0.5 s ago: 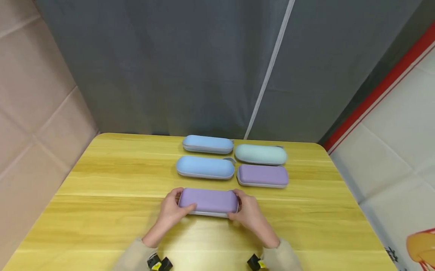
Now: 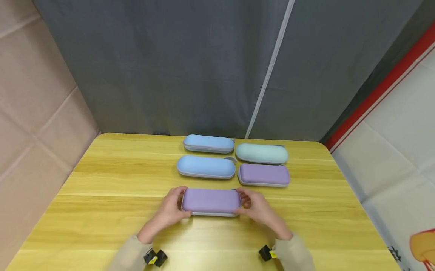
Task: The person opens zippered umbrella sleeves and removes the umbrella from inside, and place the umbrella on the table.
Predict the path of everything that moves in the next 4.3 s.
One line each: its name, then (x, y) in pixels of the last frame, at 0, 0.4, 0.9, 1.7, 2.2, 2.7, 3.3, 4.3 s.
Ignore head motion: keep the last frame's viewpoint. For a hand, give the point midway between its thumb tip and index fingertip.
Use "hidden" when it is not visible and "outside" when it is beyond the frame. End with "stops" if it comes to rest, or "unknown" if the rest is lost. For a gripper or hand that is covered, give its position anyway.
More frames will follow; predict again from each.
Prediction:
purple zippered umbrella case: (211, 202) (213, 202) (212, 203) (212, 204) (211, 204) (209, 203) (206, 208) (203, 213)
right hand: (234, 201) (237, 191) (234, 194) (235, 194) (242, 201) (242, 212) (232, 218) (213, 228)

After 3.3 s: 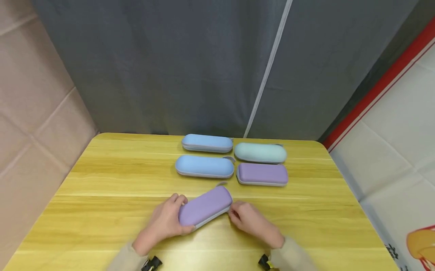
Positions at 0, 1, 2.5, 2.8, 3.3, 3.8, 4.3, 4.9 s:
purple zippered umbrella case: (205, 207) (202, 212) (198, 219) (200, 216) (202, 210) (204, 203) (205, 201) (203, 200)
left hand: (190, 219) (193, 226) (192, 197) (189, 198) (187, 200) (186, 202) stops
right hand: (231, 217) (212, 227) (216, 228) (221, 224) (230, 220) (234, 219) (233, 220) (224, 220)

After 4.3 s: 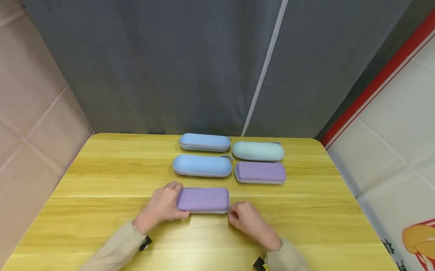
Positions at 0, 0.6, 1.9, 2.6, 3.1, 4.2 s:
purple zippered umbrella case: (203, 200) (201, 200) (200, 199) (207, 209) (210, 209) (205, 209)
left hand: (184, 204) (181, 203) (181, 202) (189, 194) (201, 184) (201, 186)
right hand: (232, 219) (223, 220) (201, 213) (225, 216) (221, 230) (219, 207)

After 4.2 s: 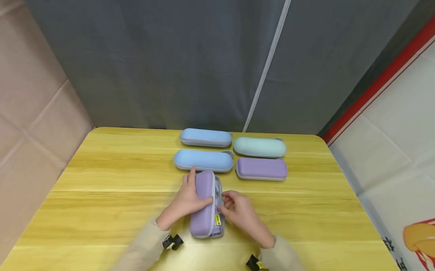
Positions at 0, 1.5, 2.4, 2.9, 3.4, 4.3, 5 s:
purple zippered umbrella case: (205, 205) (197, 206) (129, 208) (80, 211) (70, 213) (72, 212) (67, 212)
folded purple umbrella: (218, 207) (212, 204) (297, 209) (338, 219) (342, 222) (340, 220) (343, 223)
left hand: (202, 183) (188, 195) (111, 197) (70, 199) (65, 203) (74, 191) (153, 165)
right hand: (220, 203) (208, 195) (298, 201) (337, 209) (341, 213) (340, 204) (256, 176)

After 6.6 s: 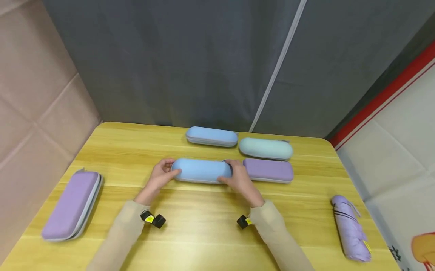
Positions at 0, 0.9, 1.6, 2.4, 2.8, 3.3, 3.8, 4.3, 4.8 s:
rounded blue zippered umbrella case: (202, 171) (202, 176) (201, 178) (198, 176) (197, 174) (197, 178) (198, 183) (194, 184) (194, 184)
left hand: (175, 166) (182, 173) (181, 173) (178, 174) (176, 176) (180, 187) (187, 196) (186, 166) (195, 165)
right hand: (221, 170) (223, 166) (225, 171) (234, 178) (229, 183) (217, 186) (208, 195) stops

